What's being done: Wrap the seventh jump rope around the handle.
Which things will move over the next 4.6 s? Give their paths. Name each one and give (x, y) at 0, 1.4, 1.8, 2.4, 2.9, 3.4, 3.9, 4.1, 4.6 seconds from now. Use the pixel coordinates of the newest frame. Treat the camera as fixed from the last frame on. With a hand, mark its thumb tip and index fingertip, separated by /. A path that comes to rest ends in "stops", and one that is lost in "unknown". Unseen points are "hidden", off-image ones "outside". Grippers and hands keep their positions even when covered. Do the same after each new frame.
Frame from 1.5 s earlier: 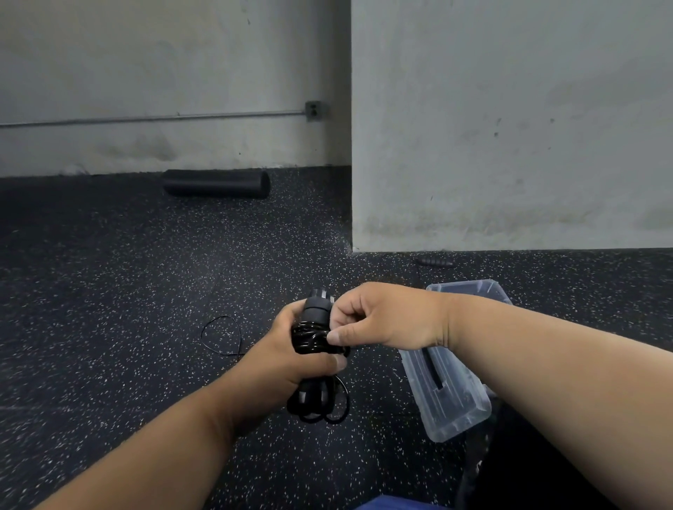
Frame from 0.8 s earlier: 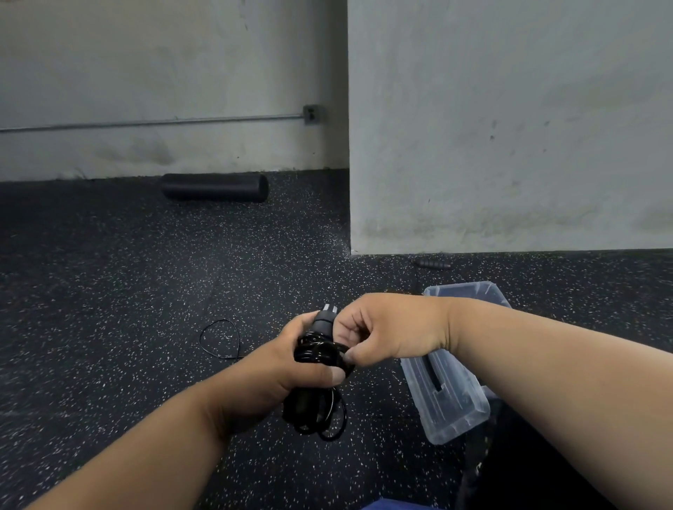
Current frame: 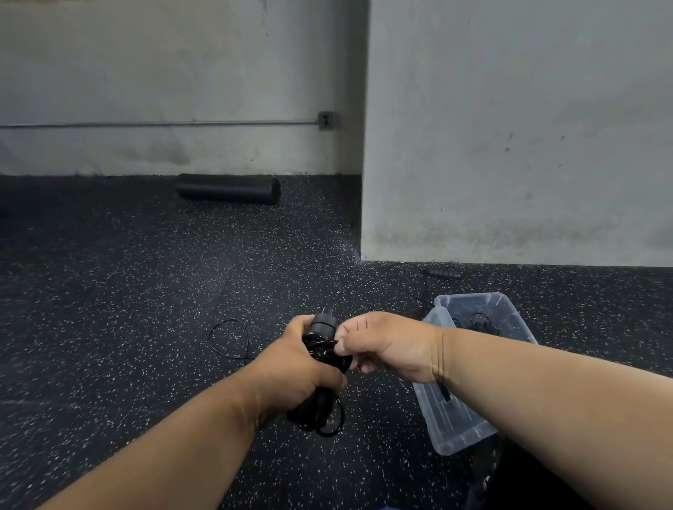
black jump rope with foam handles: (320, 368) (330, 371) (331, 374) (333, 373) (332, 344) (324, 342) (334, 343) (336, 345) (343, 347)
left hand: (346, 382)/(328, 320) (347, 400)/(343, 340) (357, 402)/(330, 314) (344, 334)/(364, 346) (331, 334)/(337, 309) (340, 327)/(345, 321) (340, 314)/(354, 320) (339, 308)/(355, 322) (336, 306)/(363, 324)
right hand: (335, 351)/(340, 353) (356, 346)/(347, 349) (352, 362)/(359, 364) (356, 350)/(366, 345) (363, 319)/(367, 316) (360, 314)/(364, 316) (358, 307)/(350, 306) (366, 306)/(363, 309) (356, 314)/(368, 333)

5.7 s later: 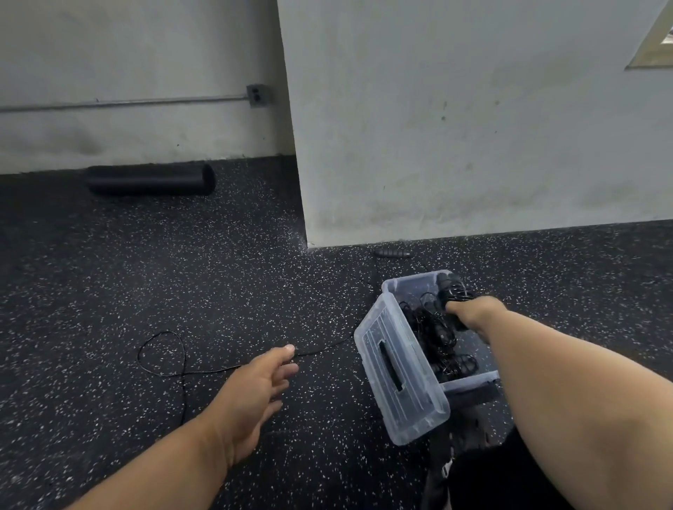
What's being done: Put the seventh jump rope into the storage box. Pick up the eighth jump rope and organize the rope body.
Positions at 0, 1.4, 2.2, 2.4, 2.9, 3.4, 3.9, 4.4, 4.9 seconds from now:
black jump rope with foam handles: (454, 295) (445, 330) hidden hidden hidden hidden hidden hidden hidden
black jump rope with foam handles: (305, 354) (305, 354) (305, 354) (305, 354) (305, 354) (305, 354) (305, 354) (305, 354) (284, 361)
left hand: (290, 348)/(291, 349) (274, 327)/(282, 329) (277, 332)/(284, 337) (273, 335)/(281, 339) (258, 337)/(268, 339) (256, 337)/(266, 338) (247, 331)/(250, 324) (232, 331)/(235, 322) (227, 331)/(230, 323)
right hand: (444, 308)/(461, 318) (439, 342)/(453, 331) (424, 328)/(447, 326) (404, 311)/(416, 310) (393, 306)/(404, 307) (371, 308)/(375, 294) (350, 347)/(347, 338) (335, 352)/(331, 345) (331, 351)/(329, 350)

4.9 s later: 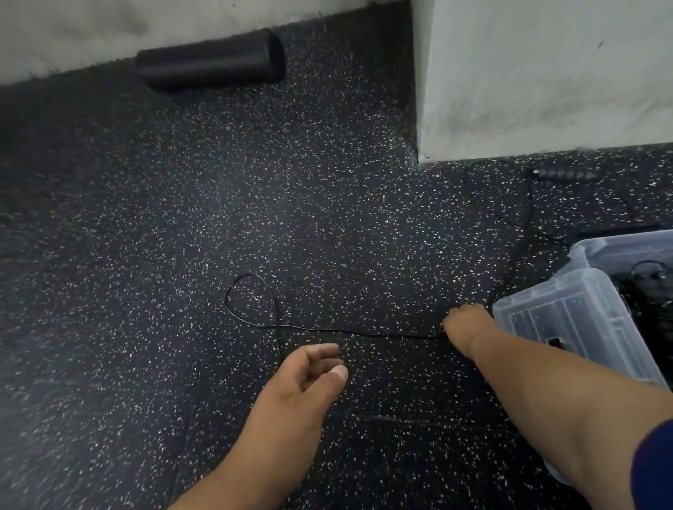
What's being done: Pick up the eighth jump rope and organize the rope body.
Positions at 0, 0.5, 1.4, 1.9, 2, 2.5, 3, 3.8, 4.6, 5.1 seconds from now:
black jump rope with foam handles: (394, 336) (312, 282) outside outside outside outside outside outside outside outside
left hand: (338, 365)/(339, 346) (323, 397)/(231, 324) outside unknown
right hand: (463, 332)/(456, 326) (326, 291)/(326, 309) unknown

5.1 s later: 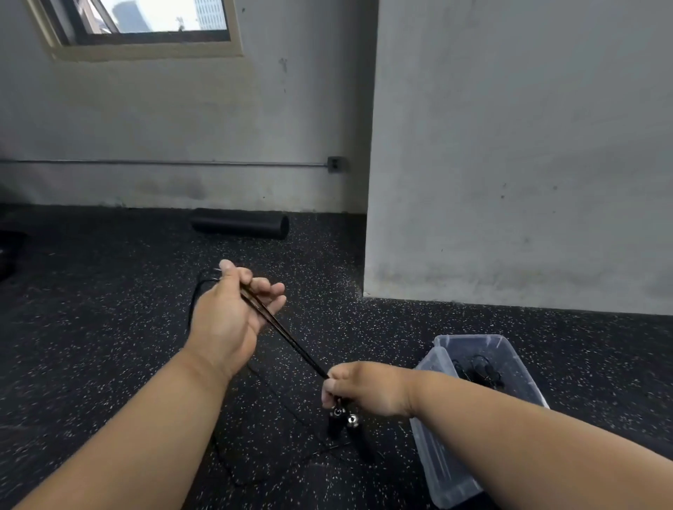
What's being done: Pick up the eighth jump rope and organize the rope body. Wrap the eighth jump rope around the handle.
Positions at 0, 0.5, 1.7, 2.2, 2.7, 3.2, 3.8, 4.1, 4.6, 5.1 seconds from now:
black jump rope with foam handles: (318, 370) (339, 391) (352, 381) (317, 336) (317, 329) (330, 346) (285, 291) (286, 323) (363, 384) (310, 331)
left hand: (226, 260)/(251, 279) (171, 272)/(191, 281) (373, 371)/(376, 376) (330, 323)/(341, 321) (334, 317)/(344, 341) (341, 376)/(325, 357) (312, 316)/(302, 309) (282, 353)/(276, 336) (341, 399)/(344, 380) (307, 355)/(298, 302)
right hand: (325, 380)/(326, 402) (334, 395)/(336, 408) (337, 303)/(314, 317) (342, 312)/(333, 342) (327, 357)/(334, 355) (370, 329)/(354, 327) (306, 386)/(316, 404) (340, 343)/(368, 349) (342, 346)/(354, 347) (299, 367)/(312, 368)

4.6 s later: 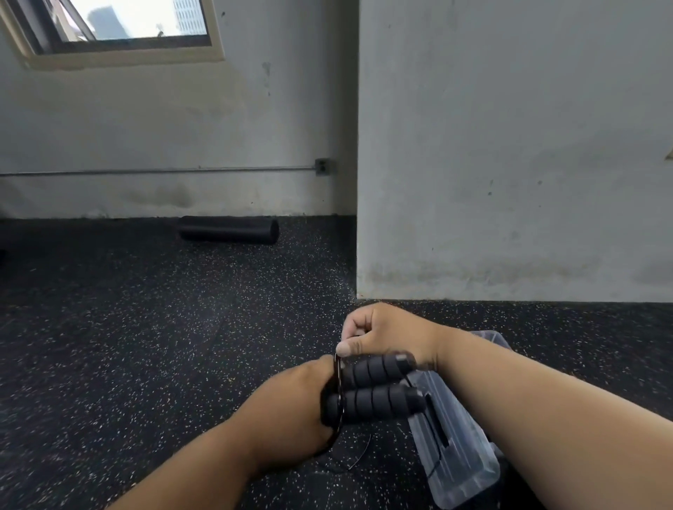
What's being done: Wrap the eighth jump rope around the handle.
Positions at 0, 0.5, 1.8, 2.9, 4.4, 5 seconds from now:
black jump rope with foam handles: (360, 390) (303, 338) (340, 405) (374, 410) (362, 370) (312, 381)
left hand: (337, 406)/(340, 387) (301, 363)/(290, 308) (325, 430)/(337, 392) (355, 447)/(364, 380) (363, 419)/(324, 310) (295, 413)/(300, 374)
right hand: (337, 352)/(349, 352) (292, 376)/(306, 376) (342, 382)/(352, 367) (338, 373)/(367, 352) (321, 377)/(319, 389) (338, 399)/(352, 397)

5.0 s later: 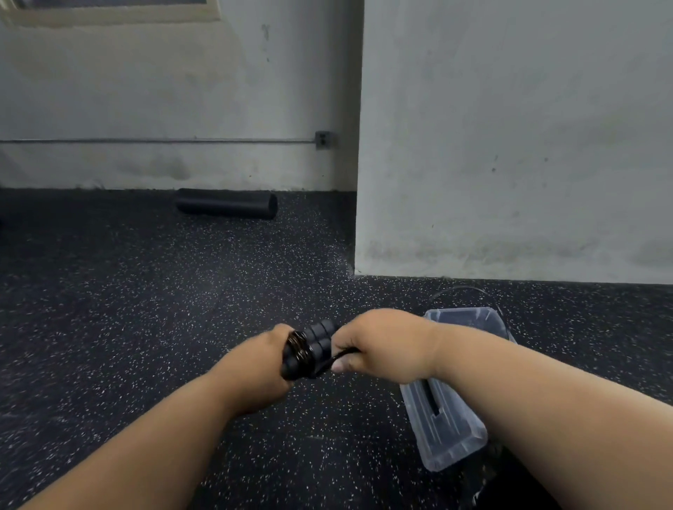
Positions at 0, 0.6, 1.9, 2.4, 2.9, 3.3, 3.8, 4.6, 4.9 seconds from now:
black jump rope with foam handles: (310, 350) (306, 298) (307, 320) (313, 328) (297, 331) (283, 353) (377, 411) (364, 378) (365, 369)
left hand: (293, 380)/(298, 344) (323, 344)/(295, 271) (330, 329)/(319, 314) (328, 334)/(330, 326) (313, 331)/(315, 331) (301, 366)/(271, 352) (367, 433)/(377, 386) (356, 407)/(367, 345) (354, 401)/(366, 338)
right hand: (335, 367)/(349, 366) (341, 345)/(345, 356) (331, 335)/(345, 349) (367, 308)/(368, 330) (417, 276)/(408, 277) (371, 266)/(379, 274) (358, 295)/(365, 298) (389, 288)/(405, 285) (383, 310)/(393, 311)

